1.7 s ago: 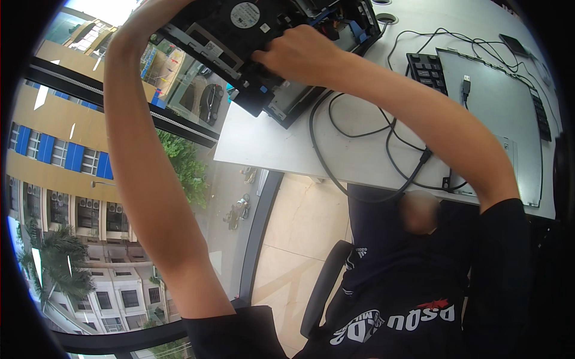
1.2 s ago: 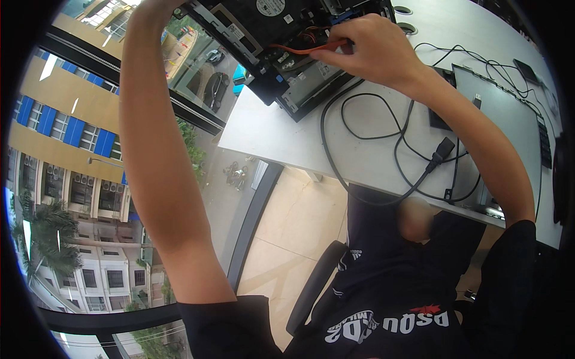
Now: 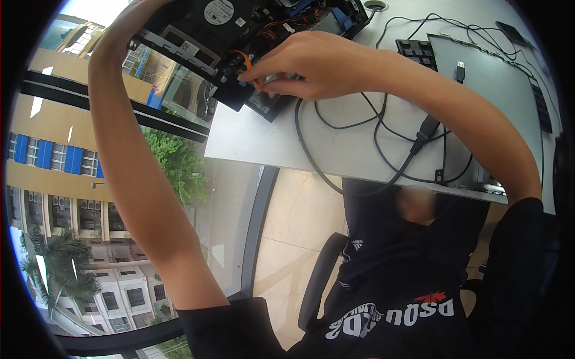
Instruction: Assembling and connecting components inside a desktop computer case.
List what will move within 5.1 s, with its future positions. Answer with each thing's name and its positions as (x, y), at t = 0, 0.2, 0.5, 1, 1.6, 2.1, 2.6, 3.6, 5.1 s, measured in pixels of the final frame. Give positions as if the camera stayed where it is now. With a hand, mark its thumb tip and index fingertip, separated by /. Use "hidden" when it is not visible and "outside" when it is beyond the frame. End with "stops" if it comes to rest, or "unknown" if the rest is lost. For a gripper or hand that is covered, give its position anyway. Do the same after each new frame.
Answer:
orange SATA cable: (248, 63) (248, 54) (254, 42) (253, 31) (250, 46) (243, 41) (234, 48) hidden (245, 55)
left hand: outside/(176, 0) outside/(170, 2) outside outside outside outside outside outside outside
right hand: (269, 85)/(249, 78) (264, 80)/(251, 70) (265, 51)/(267, 51) (266, 42)/(253, 33) (255, 61)/(258, 57) (249, 65)/(262, 49) (237, 59)/(240, 50) (225, 57)/(232, 51) (240, 68)/(244, 52)

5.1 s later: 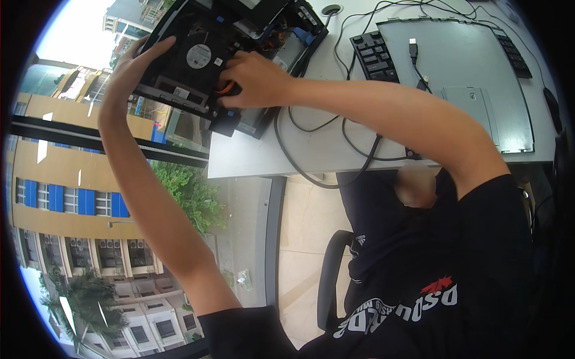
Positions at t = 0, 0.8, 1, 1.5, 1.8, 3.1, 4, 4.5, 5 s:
thick black power cord: (322, 185) (322, 185) (322, 185) (322, 185) (322, 185) (322, 185) (344, 177) (345, 171) (330, 182)
thin black USB cable: (413, 52) (413, 52) (413, 52) (413, 52) (413, 52) (288, 127) (354, 195) stops
thin black USB cable: (422, 86) (422, 86) (422, 86) (422, 86) (422, 86) (422, 86) (418, 93) (420, 109) (411, 129)
left hand: (172, 41)/(154, 39) (165, 39)/(149, 40) (163, 40)/(146, 38) (167, 44)/(148, 40) (387, 46)/(376, 40) (289, 134)/(285, 126) (376, 134)/(374, 110) (374, 130)/(380, 117) (361, 124)/(361, 109)
right hand: (225, 99)/(226, 85) (283, 55)/(274, 40) (408, 11)/outside (470, 19)/(468, 18) (470, 33)/(469, 31) (468, 45)/(466, 41) (465, 60)/(462, 56) (467, 83)/(462, 68) (485, 176)/(464, 103)

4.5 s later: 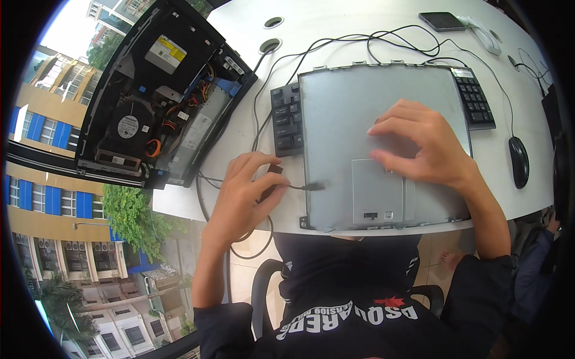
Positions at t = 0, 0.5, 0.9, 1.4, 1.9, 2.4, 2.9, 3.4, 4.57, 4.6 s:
metal case side panel: (382, 145) (383, 143) (388, 145) (413, 132) (303, 184) (255, 208) (247, 188) (241, 186) (182, 151) (169, 141)
thin black USB cable: (313, 187) (364, 176) stops
left hand: (278, 194)/(283, 184) (266, 189)/(266, 176) (244, 158)/(222, 138) (270, 144)/(248, 129) (262, 183)/(255, 158) (248, 204)/(248, 190) (273, 191)/(274, 179) (280, 187)/(279, 175) (246, 188)/(235, 177) (237, 194)/(226, 184)
right hand: (384, 151)/(381, 134) (390, 241)/(372, 176) (403, 240)/(380, 197) (421, 257)/(414, 195) (374, 275)/(293, 247) (319, 270)/(231, 261) (294, 238)/(224, 234) (305, 223)/(224, 226) (188, 123)/(147, 124) (177, 120)/(138, 117)

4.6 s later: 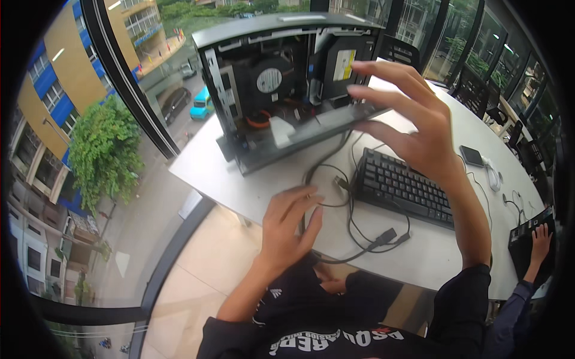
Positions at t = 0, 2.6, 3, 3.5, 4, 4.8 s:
black desktop computer case: (289, 81) (279, 66) (279, 80) (286, 75) (290, 87) (304, 144)
metal case side panel: (310, 130) (277, 84) (277, 91) (294, 89) (312, 98) (332, 134)
thick black power cord: (331, 261) (331, 261) (331, 261) (321, 239) (325, 254) (322, 224)
thin black USB cable: (343, 184) (343, 184) (343, 184) (343, 187) (347, 172) (365, 176)
left hand: (314, 212)/(315, 199) (227, 90)/(202, 78) (277, 88)/(213, 91) (279, 84)/(226, 76) (313, 91)/(244, 80) (371, 250)/(380, 232)
right hand: (365, 130)/(356, 99) (314, 56)/(339, 66) (312, 49)/(325, 50) (307, 161)/(315, 140) (347, 185)/(339, 170) (423, 199)/(423, 192)

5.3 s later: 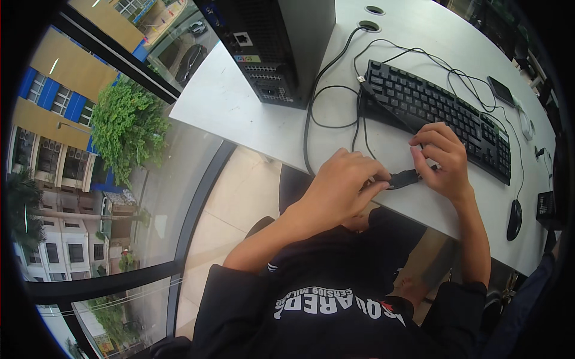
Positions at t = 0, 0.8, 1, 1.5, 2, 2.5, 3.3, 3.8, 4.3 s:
thick black power cord: (310, 169) (281, 147) (281, 147) (285, 145) (281, 150) (291, 164) (289, 141) (290, 142) (300, 143)
left hand: (382, 187)/(384, 175) (203, 173)/(221, 138) (198, 162)/(219, 135) (215, 137)/(227, 133) (160, 242)/(150, 244) (181, 165)/(183, 169) (245, 126)/(243, 132) (258, 119)/(250, 124) (267, 118)/(255, 123)
right hand: (416, 150)/(424, 158) (422, 145)/(431, 155) (423, 144)/(432, 154) (421, 146)/(430, 155) (420, 147)/(428, 156) (421, 147)/(429, 157) (423, 147)/(430, 157) (424, 148)/(432, 158) (428, 146)/(435, 157)

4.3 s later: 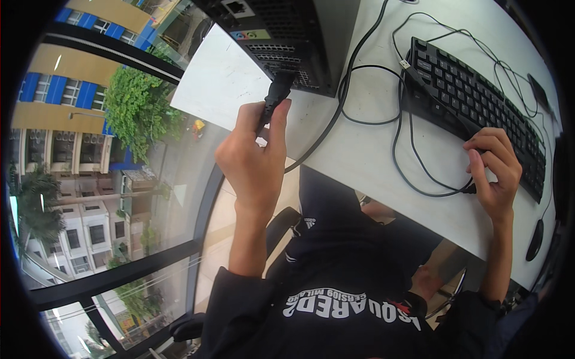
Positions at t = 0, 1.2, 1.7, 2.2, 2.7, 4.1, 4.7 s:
black desktop computer case: (287, 36) hidden hidden (297, 3) outside outside outside
metal case side panel: (337, 31) hidden hidden hidden hidden outside outside
thick black power cord: (325, 135) (337, 134) (326, 131) (330, 131) (342, 133) (331, 135) (340, 131)
thin black USB cable: (411, 72) (411, 72) (411, 72) (411, 72) (411, 72) (411, 72) (426, 76)
left hand: (283, 106)/(269, 113) (291, 100)/(282, 103) (297, 101)/(286, 101) (302, 93)/(292, 100) (301, 83)/(290, 90) (342, 134)/(337, 131) (344, 157)/(338, 155)

